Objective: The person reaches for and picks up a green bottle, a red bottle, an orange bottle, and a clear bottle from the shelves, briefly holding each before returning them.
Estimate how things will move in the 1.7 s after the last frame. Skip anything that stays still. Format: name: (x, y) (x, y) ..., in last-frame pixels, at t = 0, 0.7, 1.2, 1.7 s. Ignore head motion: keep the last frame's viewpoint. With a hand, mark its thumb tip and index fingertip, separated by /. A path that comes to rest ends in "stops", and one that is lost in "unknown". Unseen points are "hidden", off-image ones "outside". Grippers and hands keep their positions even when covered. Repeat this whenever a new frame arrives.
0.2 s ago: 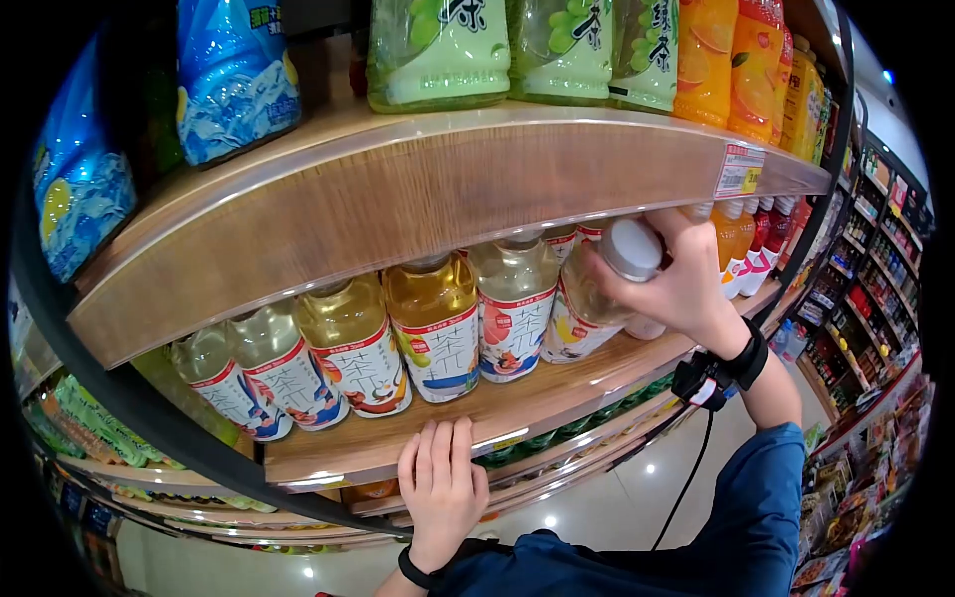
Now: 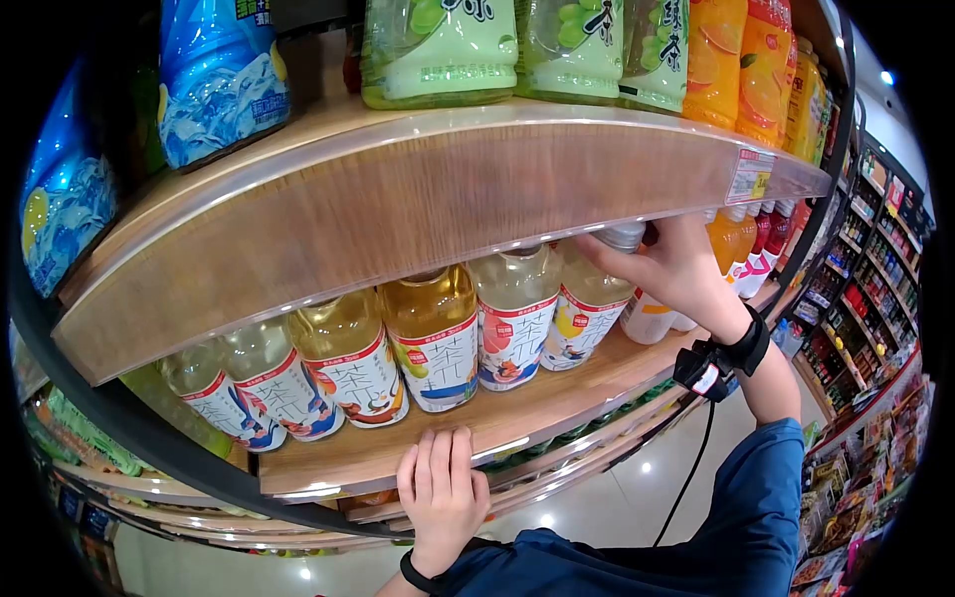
clear tea bottle with yellow lemon label: (588, 301) (569, 315) stops
clear tea bottle with pink fruit label: (516, 316) (516, 316) (525, 324) (590, 444)
left hand: (461, 473)/(460, 433) (462, 471)/(460, 433) (462, 471)/(460, 433) (570, 479)/(511, 442)
right hand: (587, 247)/(591, 205) (532, 253)/(544, 218) (517, 299)/(528, 232) (642, 505)/(679, 445)

